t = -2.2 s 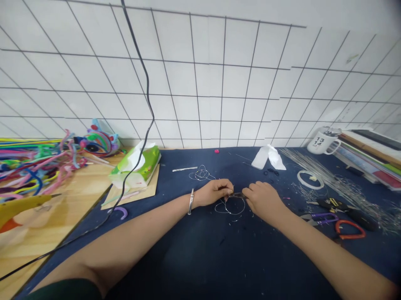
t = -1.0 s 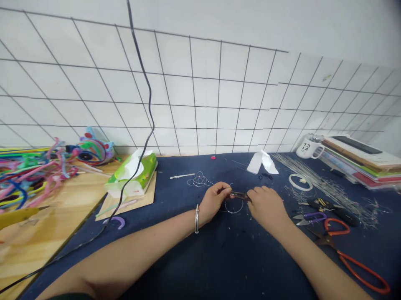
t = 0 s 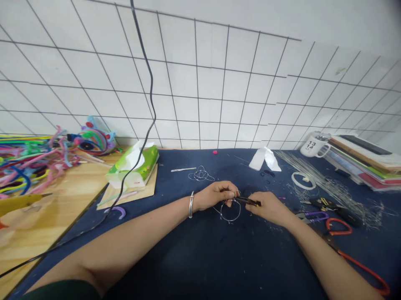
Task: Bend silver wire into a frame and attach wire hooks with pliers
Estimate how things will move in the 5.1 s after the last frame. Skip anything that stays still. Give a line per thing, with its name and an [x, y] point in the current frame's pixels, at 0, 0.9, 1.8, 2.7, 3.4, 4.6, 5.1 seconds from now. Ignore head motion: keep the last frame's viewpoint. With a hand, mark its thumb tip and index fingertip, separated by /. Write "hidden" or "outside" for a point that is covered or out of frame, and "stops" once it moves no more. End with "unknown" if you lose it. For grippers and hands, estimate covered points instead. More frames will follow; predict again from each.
dark needle-nose pliers: [248, 201] [246, 205] [246, 207] [246, 208] stops
left hand: [235, 194]/[237, 196] [236, 196]/[237, 199] [236, 198]/[238, 201] [236, 200]/[234, 203] [237, 199]/[234, 202] [239, 202]/[233, 204] [239, 202]/[233, 204]
right hand: [249, 207]/[252, 210] [247, 210]/[249, 212] [245, 212]/[251, 217] [244, 213]/[250, 217] [245, 212]/[251, 216] [245, 214]/[252, 218] [245, 215]/[254, 219]

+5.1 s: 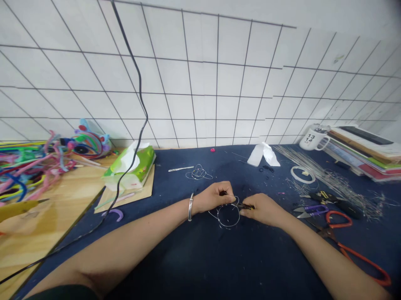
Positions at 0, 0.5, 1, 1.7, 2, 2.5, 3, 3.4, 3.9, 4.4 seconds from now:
dark needle-nose pliers: [245, 207] [251, 197] [246, 202] [244, 203] [244, 205] stops
right hand: [243, 212]/[252, 215] [253, 204]/[259, 208] [248, 207]/[254, 210] [244, 209]/[252, 212] [244, 210]/[251, 213] [243, 211]/[252, 215] [243, 213]/[253, 216] stops

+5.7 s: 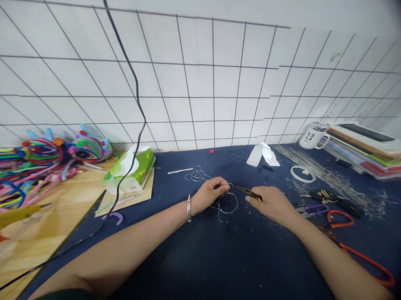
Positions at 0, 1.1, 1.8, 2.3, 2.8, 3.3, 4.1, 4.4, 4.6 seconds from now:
silver wire ring frame: [227, 203] [230, 207] [230, 205] [235, 208] [235, 210] [233, 209] [235, 200] [233, 200] [231, 202]
dark needle-nose pliers: [249, 193] [243, 196] [244, 200] [246, 201] [245, 202] [244, 200] stops
left hand: [229, 187]/[227, 190] [228, 190]/[227, 193] [229, 190]/[228, 193] [235, 193]/[233, 197] [235, 194]/[234, 198] [235, 196]/[235, 192] [233, 195]/[234, 195] [231, 194]/[233, 196] [230, 195]/[231, 197]
right hand: [250, 197]/[257, 203] [243, 200]/[248, 206] [245, 205]/[252, 204] [247, 206]/[255, 205] [247, 206]/[254, 206] [244, 205]/[253, 206] [245, 200]/[254, 205] [243, 202]/[253, 207] [243, 203]/[252, 206]

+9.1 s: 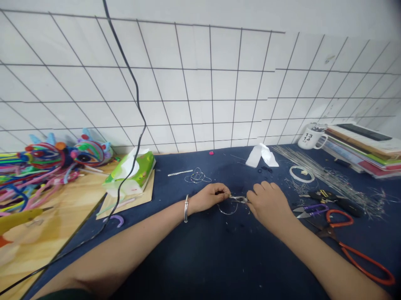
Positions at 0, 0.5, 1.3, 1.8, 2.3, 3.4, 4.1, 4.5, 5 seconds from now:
right hand: [251, 199]/[254, 201] [250, 202]/[254, 203] [246, 204]/[252, 203] stops

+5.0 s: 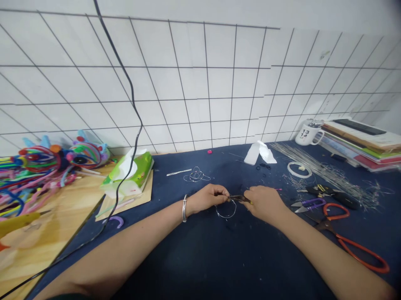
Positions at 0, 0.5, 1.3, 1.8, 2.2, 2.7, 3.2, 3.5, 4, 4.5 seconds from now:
dark needle-nose pliers: [241, 198] [242, 199] [242, 197] [242, 197] [242, 200] [241, 199] [241, 198] [242, 198] [245, 190] [244, 191]
right hand: [244, 201]/[250, 201] [243, 202]/[250, 201] [243, 200]/[251, 201] [243, 201]/[251, 200] [243, 202]/[250, 201] [244, 202]/[250, 201] [244, 202]/[249, 202] [243, 202]/[250, 201] [243, 196]/[246, 198] [240, 197]/[241, 200]

